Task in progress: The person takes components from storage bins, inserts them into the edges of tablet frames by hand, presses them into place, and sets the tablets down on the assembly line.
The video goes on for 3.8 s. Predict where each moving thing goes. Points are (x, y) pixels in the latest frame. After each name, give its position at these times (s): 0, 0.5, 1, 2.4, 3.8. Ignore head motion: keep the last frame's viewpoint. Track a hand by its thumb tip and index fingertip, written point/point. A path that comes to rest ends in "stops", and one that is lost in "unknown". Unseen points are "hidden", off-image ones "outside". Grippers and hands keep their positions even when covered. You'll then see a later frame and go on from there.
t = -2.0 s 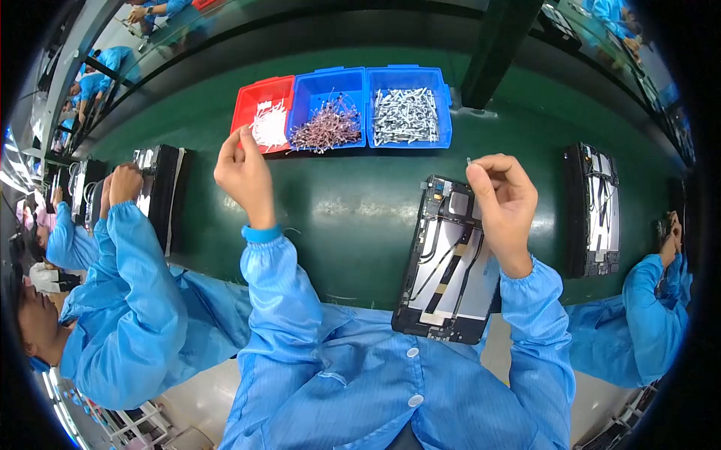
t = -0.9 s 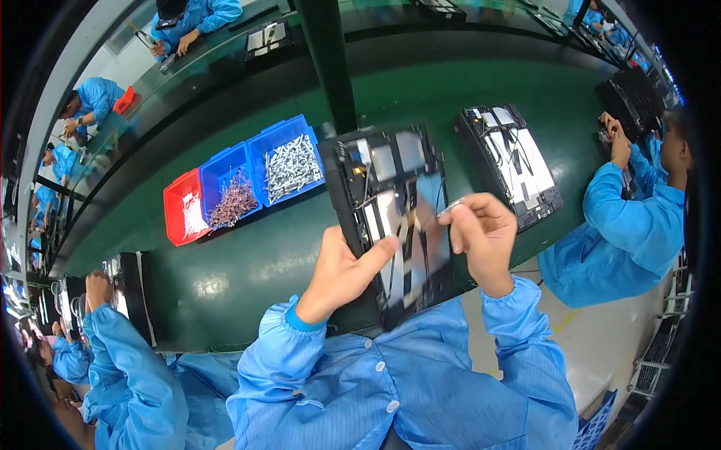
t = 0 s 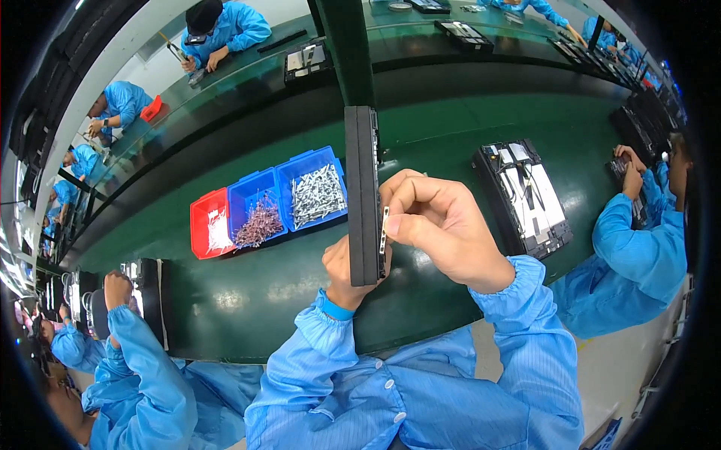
black tablet frame with foam pad: (365, 197) (369, 199) (372, 203) (383, 205) (379, 203)
small silver button strip: (384, 228) (387, 233) (388, 237) (405, 241) (398, 237)
left hand: (385, 235)/(379, 229) (389, 239)/(380, 225) (389, 243)/(380, 229) (393, 243)/(371, 207) (391, 242)/(367, 206)
right hand: (389, 226)/(394, 229) (392, 233)/(397, 233) (396, 237)/(400, 240) (403, 237)/(403, 209) (402, 226)/(391, 186)

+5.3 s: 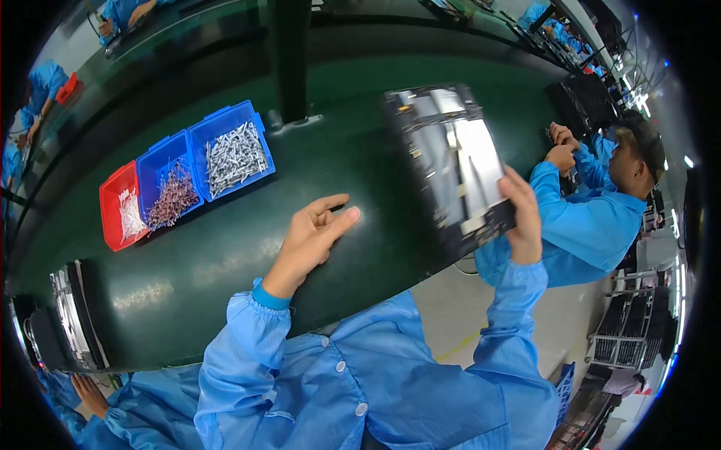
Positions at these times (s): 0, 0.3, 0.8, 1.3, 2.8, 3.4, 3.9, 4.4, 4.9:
black tablet frame with foam pad: (451, 169) (477, 153) (474, 154) (466, 143) stops
thin pink button strip: hidden hidden hidden hidden (172, 219) (165, 220) (286, 189) (293, 193) (293, 200)
left hand: (356, 211)/(348, 199) (351, 214)/(346, 208) (350, 216)/(347, 209) (346, 218)/(342, 210) (171, 224)/(166, 220) (164, 221)/(159, 223) (281, 188)/(283, 190) (286, 198)/(290, 193) (288, 205)/(291, 192)
right hand: (502, 181)/(491, 166) (521, 160)/(511, 150) (509, 159)/(507, 153) (464, 177)/(480, 139) (304, 172)/(313, 178) (302, 170)/(311, 176) (293, 202)/(290, 179) (302, 197)/(302, 192) (300, 204)/(302, 199)

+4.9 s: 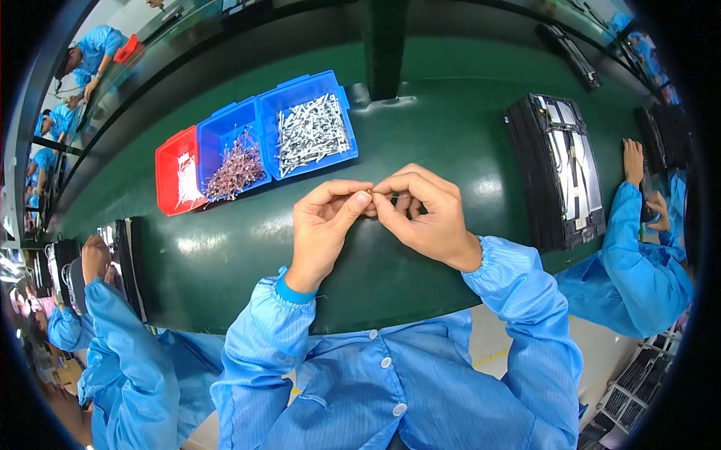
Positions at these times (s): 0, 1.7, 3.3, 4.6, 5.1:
black tablet frame with foam pad: hidden (569, 52) (524, 42) (463, 196) (444, 239)
thin pink button strip: (371, 192) (369, 184) (438, 177) (405, 206) (421, 227)
left hand: (364, 196)/(369, 182) (347, 190)/(345, 184) (418, 172)/(416, 169) (386, 207)/(388, 201) (420, 233)/(418, 227)
right hand: (379, 199)/(381, 193) (395, 191)/(398, 184) (543, 42)/(541, 45) (445, 246)/(426, 264) (505, 186)/(515, 167)

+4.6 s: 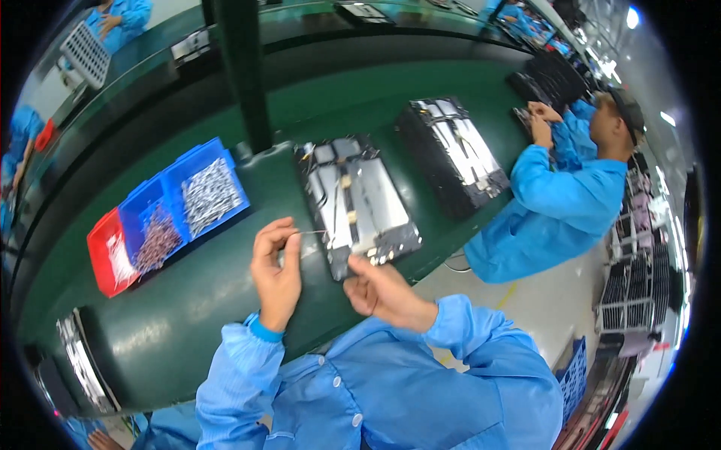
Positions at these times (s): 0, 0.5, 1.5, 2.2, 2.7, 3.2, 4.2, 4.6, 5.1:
black tablet frame with foam pad: (357, 206) (353, 248) (322, 284) stops
thin pink button strip: (311, 232) (331, 245) (280, 281) (279, 285) (269, 268) (268, 269) (270, 280) (271, 279) (275, 267)
left hand: (295, 237)/(295, 231) (332, 251)/(329, 247) (276, 288)/(271, 281) (268, 291)/(265, 286) (263, 273)/(261, 270) (262, 272)/(261, 273) (259, 281)/(258, 281) (262, 281)/(258, 281) (271, 271)/(260, 269)
right hand: (357, 255)/(348, 277) (394, 186)/(400, 167) (301, 289)/(286, 256) (292, 286)/(290, 279) (284, 270)/(285, 265) (281, 272)/(286, 265) (283, 281)/(288, 271) (288, 275)/(290, 270) (289, 270)/(291, 263)

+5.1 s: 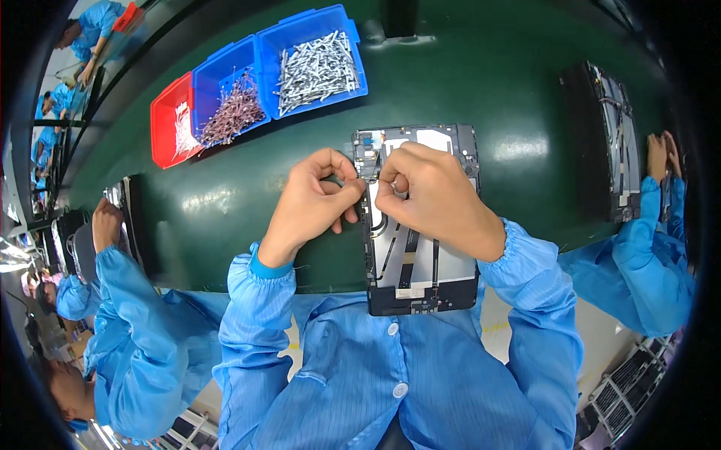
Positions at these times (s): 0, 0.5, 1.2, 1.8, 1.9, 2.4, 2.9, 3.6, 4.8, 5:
black tablet frame with foam pad: (418, 220) (418, 220) (418, 220) (418, 220) (418, 220) (418, 220) (418, 220) (418, 220) (392, 82) (398, 83)
small silver button strip: hidden hidden (333, 87) (344, 151) (347, 155) (356, 149) (347, 169) (459, 168) (462, 155) (462, 157)
left hand: (363, 185)/(351, 179) (373, 185)/(364, 178) (344, 151)/(338, 145) (337, 157)/(347, 164) (346, 164)/(353, 170) (360, 165)/(363, 157) (334, 156)/(342, 160) (248, 159)/(232, 138) (425, 146)/(421, 121) (422, 153)/(417, 124)
right hand: (386, 193)/(393, 185) (355, 76)/(359, 75) (344, 88)/(342, 82) (371, 151)/(356, 137) (378, 156)/(355, 139) (358, 150)/(360, 150) (367, 171)/(363, 166) (459, 171)/(465, 171) (473, 157)/(480, 155) (471, 161)/(478, 160)

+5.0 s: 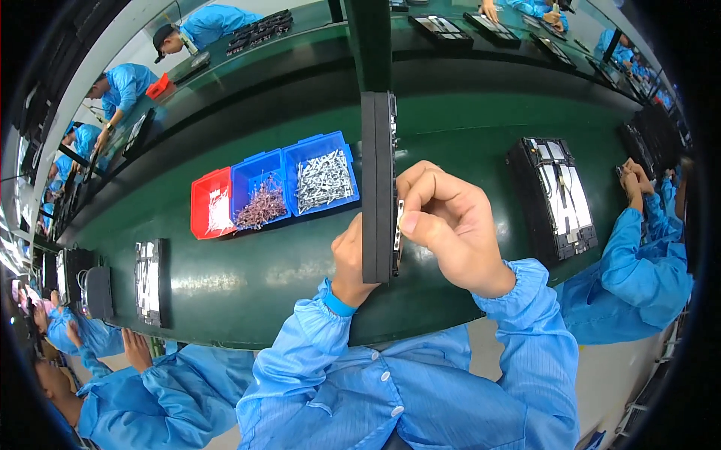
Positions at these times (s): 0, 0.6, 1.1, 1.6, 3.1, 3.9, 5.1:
black tablet frame with foam pad: (380, 188) (385, 188) (389, 190) (391, 191) (578, 188) (573, 192) (568, 179)
left hand: (397, 236)/(391, 216) (398, 237)/(394, 212) (399, 236)/(386, 199) (398, 232)/(385, 193) (429, 247)/(423, 232) (425, 246)/(424, 240) (431, 246)/(431, 236)
right hand: (404, 225)/(407, 224) (406, 230)/(415, 229) (411, 231)/(419, 232) (414, 212)/(414, 210) (613, 209)/(607, 200) (599, 200)/(597, 201) (552, 165)/(578, 140)

